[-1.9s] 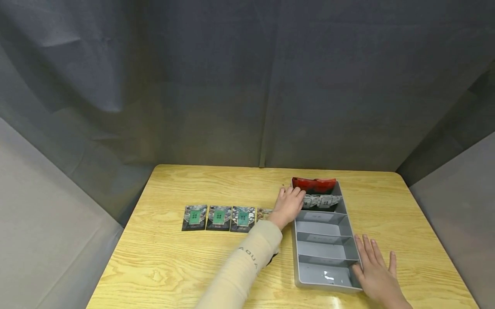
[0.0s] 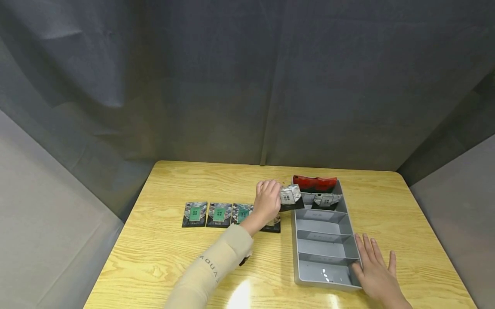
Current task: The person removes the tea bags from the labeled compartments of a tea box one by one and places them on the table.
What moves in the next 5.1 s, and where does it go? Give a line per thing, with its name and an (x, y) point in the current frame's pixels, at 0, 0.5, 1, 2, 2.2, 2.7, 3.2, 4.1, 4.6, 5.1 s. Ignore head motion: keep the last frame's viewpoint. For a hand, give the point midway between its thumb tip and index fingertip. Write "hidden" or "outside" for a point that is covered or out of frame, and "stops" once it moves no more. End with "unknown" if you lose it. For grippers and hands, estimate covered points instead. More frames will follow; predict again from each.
white and black tea bag: (290, 197) (274, 219) (270, 243) (270, 249) (270, 249) (271, 250) (267, 247) stops
left hand: (287, 188) (275, 207) (274, 229) (271, 232) (271, 232) (271, 231) (274, 220) (313, 194) (326, 194) (330, 199)

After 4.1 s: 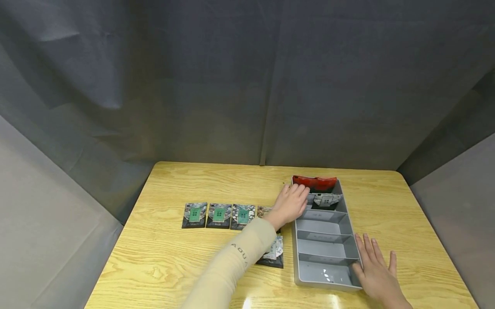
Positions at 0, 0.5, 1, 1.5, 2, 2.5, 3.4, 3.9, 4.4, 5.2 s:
white and black tea bag: (327, 201) (327, 201) (327, 201) (329, 200) (328, 202) (319, 195) (282, 211) (256, 228) (243, 240) (241, 248)
left hand: (313, 194) (325, 194) (330, 199) (325, 200) (321, 199) (314, 188) (280, 198) (255, 214) (245, 223) (242, 229)

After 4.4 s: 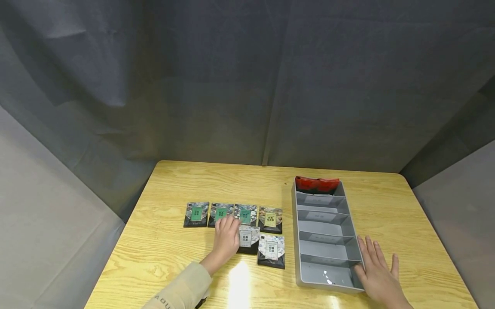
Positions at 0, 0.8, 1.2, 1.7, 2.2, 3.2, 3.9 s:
left hand: (247, 223) (244, 229) (244, 229) (243, 228) (250, 214) (299, 184) (310, 183)

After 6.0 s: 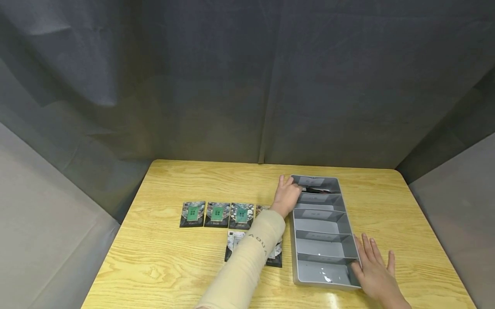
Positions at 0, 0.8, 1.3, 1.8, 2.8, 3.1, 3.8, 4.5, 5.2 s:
red and black tea bag: (307, 189) (308, 189) (303, 183) (280, 193) (218, 231) (212, 242) stops
left hand: (303, 191) (304, 184) (300, 178) (279, 184) (220, 218) (215, 225) (216, 227) (218, 224) (279, 196)

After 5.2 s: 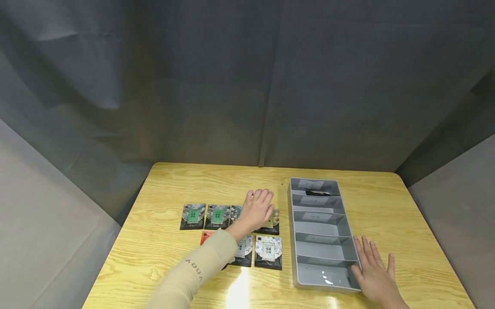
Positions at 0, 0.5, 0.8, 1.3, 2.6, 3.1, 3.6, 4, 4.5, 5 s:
red and black tea bag: (318, 193) (318, 193) (318, 193) (318, 193) (320, 189) (314, 189) (295, 194) (264, 204) (225, 221) (195, 241)
left hand: (279, 198) (317, 194) (322, 197) (326, 199) (315, 191) (310, 190) (293, 190) (263, 195) (226, 210) (197, 226)

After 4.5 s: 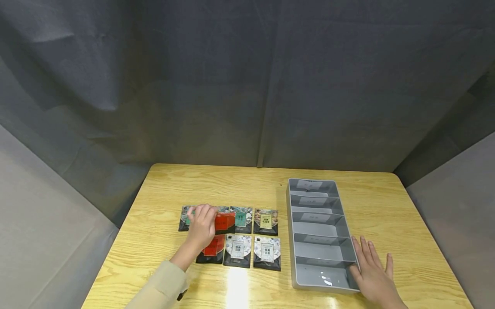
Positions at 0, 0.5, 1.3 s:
red and black tea bag: (224, 222) (193, 242) (185, 248)
left hand: (225, 211) (196, 227) (190, 231)

